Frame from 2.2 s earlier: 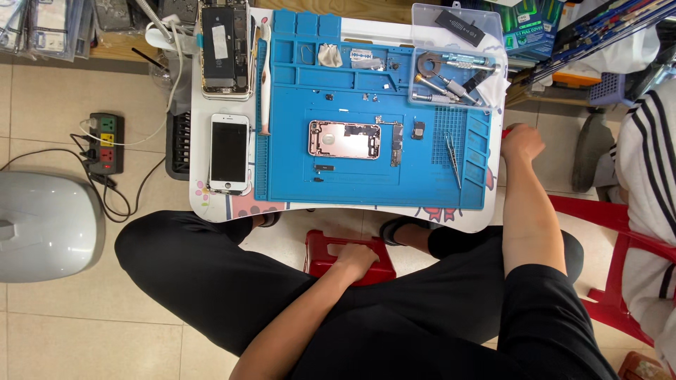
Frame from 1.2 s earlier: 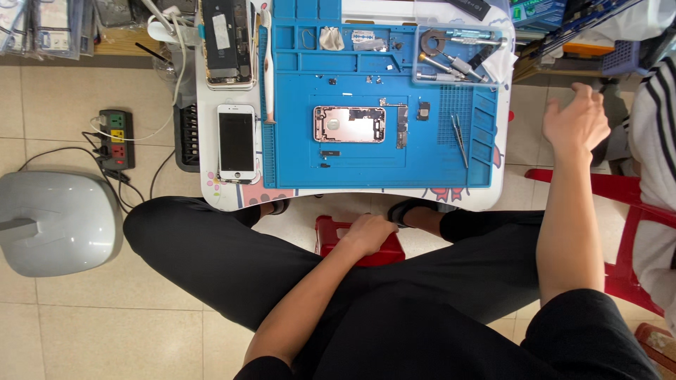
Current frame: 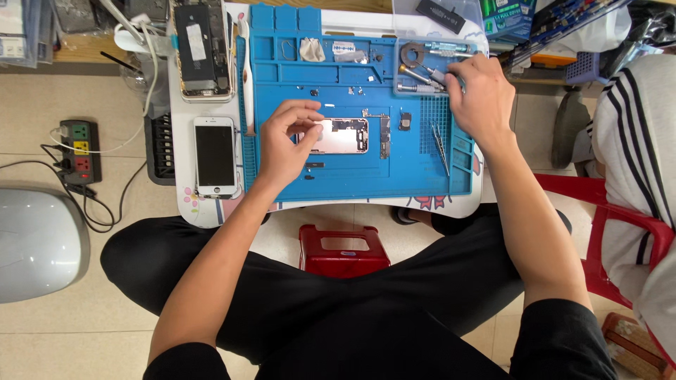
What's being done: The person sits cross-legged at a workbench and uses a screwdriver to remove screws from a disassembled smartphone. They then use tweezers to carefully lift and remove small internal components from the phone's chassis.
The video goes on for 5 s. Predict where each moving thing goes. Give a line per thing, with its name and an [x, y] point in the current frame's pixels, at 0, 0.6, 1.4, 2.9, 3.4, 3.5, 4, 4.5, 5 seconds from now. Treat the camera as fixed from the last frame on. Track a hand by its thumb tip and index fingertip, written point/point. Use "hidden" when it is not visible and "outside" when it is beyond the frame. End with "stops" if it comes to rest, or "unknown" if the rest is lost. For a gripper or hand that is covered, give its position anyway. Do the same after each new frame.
silver precision screwdriver: [444, 78] [461, 67] [398, 129] [385, 132] [384, 132] [386, 135] [377, 132] stops
left hand: [321, 126]/[324, 119] [311, 115]/[314, 109] [354, 152]/[356, 143] [355, 150]/[356, 143] [354, 152]/[355, 142] [354, 152]/[356, 142] [346, 152]/[349, 141] [355, 155]/[358, 141] [354, 155]/[358, 142]
right hand: [448, 75]/[450, 68] [446, 70]/[457, 63] [379, 136]/[381, 129] [369, 137]/[372, 135] [377, 138]/[376, 132] [379, 140]/[376, 138] [373, 126]/[370, 120] [379, 128]/[374, 123] [381, 127]/[374, 124]

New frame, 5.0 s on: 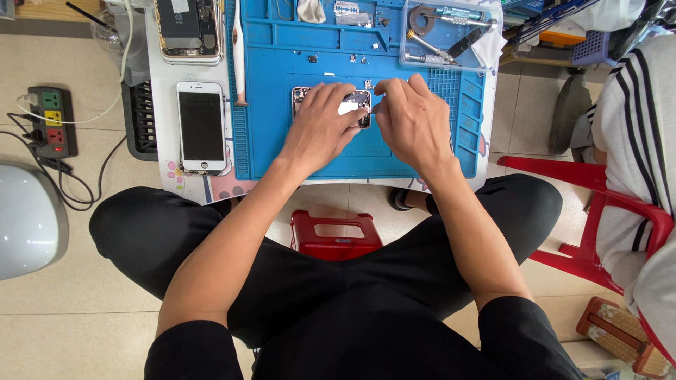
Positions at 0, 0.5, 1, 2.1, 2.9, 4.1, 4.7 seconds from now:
silver precision screwdriver: [377, 109] [376, 109] [383, 107] [399, 101] [486, 22] [456, 43] [456, 43]
metal tweezers: hidden hidden hidden hidden hidden [450, 131] [464, 102]
left hand: [355, 130]/[360, 116] [356, 129]/[360, 117] [355, 130]/[359, 117] [367, 116]/[362, 111] [360, 107]/[359, 103] [366, 122]/[365, 120] [367, 128]/[364, 124]
right hand: [388, 98]/[381, 94] [388, 96]/[379, 89] [375, 104]/[376, 89] [383, 102]/[393, 80] [460, 20]/[476, 15] [452, 117]/[459, 117] [465, 99]/[469, 96]

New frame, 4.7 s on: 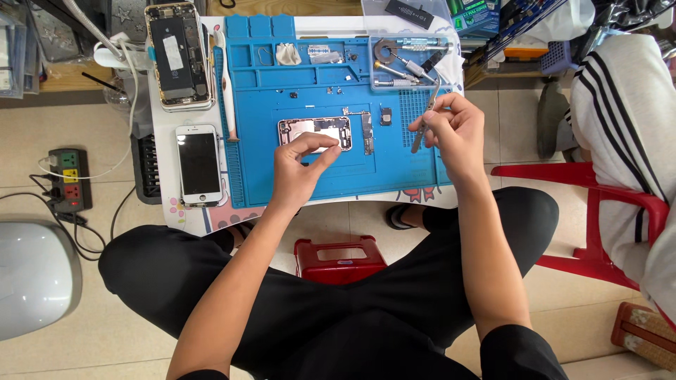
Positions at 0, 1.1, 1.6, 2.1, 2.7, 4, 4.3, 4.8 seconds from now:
metal tweezers: [426, 117] [372, 144] [384, 144] [383, 165] [380, 166] [385, 158] [378, 161] [357, 178]
left hand: [341, 150]/[339, 147] [320, 131]/[324, 126] [326, 135]/[327, 131] [335, 139]/[333, 137] [336, 141]/[335, 139] [341, 158]/[346, 154] [313, 143]/[319, 140] [324, 156]/[321, 154]
right hand: [424, 115]/[428, 111] [354, 141]/[359, 145] [363, 143]/[359, 140] [353, 154]/[344, 150] [351, 153]/[342, 152] [359, 158]/[357, 154] [350, 163]/[348, 160] [337, 180]/[332, 180]

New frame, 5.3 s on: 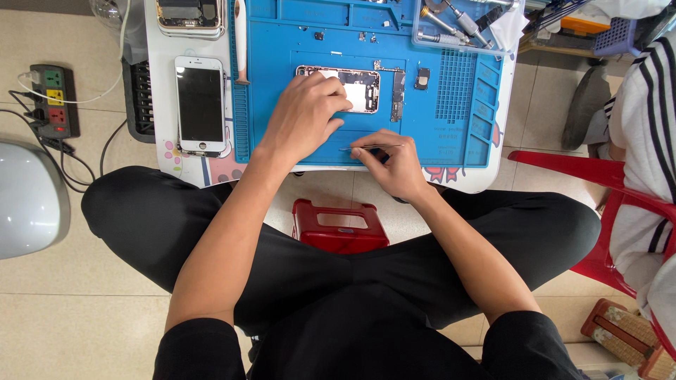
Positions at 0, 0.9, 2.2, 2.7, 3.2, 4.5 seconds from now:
silver precision screwdriver: [469, 24] [469, 24] [469, 23] [484, 13] [446, 60] [396, 84]
metal tweezers: [376, 147] [441, 118] [467, 49] stops
left hand: [340, 122]/[343, 113] [347, 124]/[349, 106] [373, 130]/[370, 102] [373, 132]/[370, 101] [373, 129]/[371, 100] [370, 132]/[370, 108]
right hand: [354, 147]/[350, 147] [418, 108]/[415, 106] [482, 23]/[483, 19] [479, 13]/[493, 6] [424, 63]/[426, 66] [385, 92]/[385, 85]

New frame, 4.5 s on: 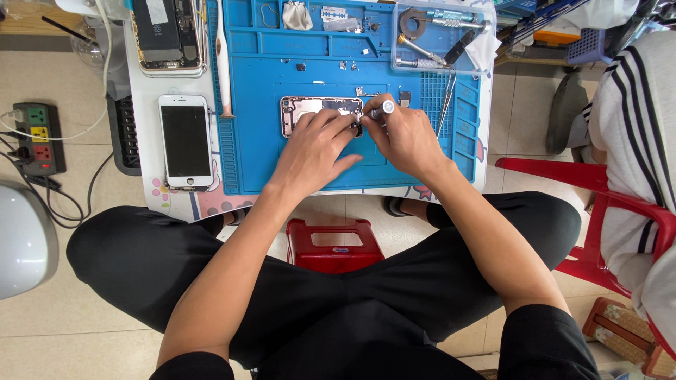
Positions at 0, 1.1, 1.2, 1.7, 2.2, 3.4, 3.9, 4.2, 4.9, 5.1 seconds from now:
silver precision screwdriver: [379, 111] [365, 113] [364, 112] [363, 115] [360, 113] [368, 115] [370, 115] [373, 114] [456, 35] [449, 38]
right hand: [369, 119]/[369, 112] [367, 115]/[362, 109] [362, 114]/[364, 109] [372, 101]/[374, 105] [370, 106]/[370, 103] [368, 121]/[360, 106] [372, 124]/[361, 108] [375, 114]/[367, 101] [456, 37]/[458, 30] [449, 40]/[451, 32]

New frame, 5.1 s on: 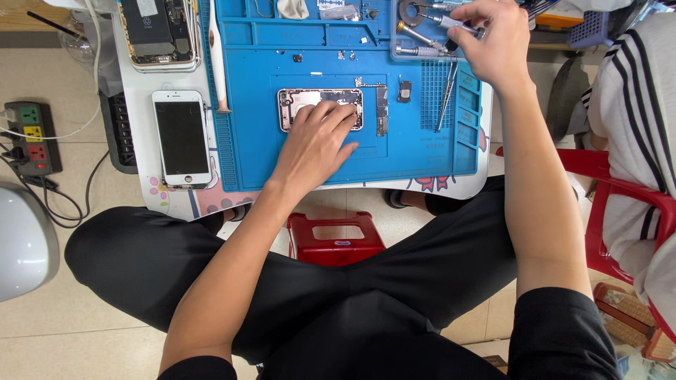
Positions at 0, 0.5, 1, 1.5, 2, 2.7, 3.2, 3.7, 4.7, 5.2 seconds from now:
metal tweezers: [447, 97] [447, 97] [449, 97] [412, 118] [390, 118] [390, 119] [393, 115] [390, 118] [393, 114] [385, 123]
right hand: [451, 25]/[454, 17] [461, 32]/[461, 26] [452, 100]/[444, 88] [398, 119]/[392, 115] [374, 118]/[374, 113] [376, 117]/[374, 114] [378, 113]/[374, 111] [376, 115]/[374, 113] [379, 112]/[375, 112] [376, 120]/[372, 117]

